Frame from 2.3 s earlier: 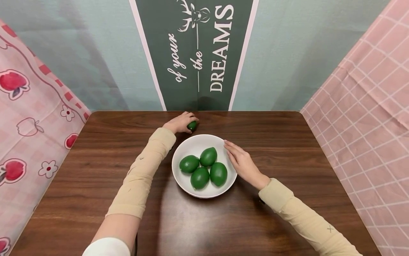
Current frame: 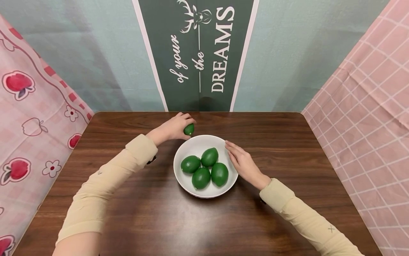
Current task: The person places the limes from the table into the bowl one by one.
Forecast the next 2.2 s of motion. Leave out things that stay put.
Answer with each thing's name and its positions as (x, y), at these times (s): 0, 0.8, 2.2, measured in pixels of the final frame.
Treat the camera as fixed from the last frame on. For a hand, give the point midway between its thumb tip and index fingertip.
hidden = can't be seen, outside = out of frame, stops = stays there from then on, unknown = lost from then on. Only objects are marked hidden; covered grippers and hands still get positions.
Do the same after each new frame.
green lime: (189, 129) (187, 134) (193, 160)
left hand: (196, 131) (197, 136) (201, 163)

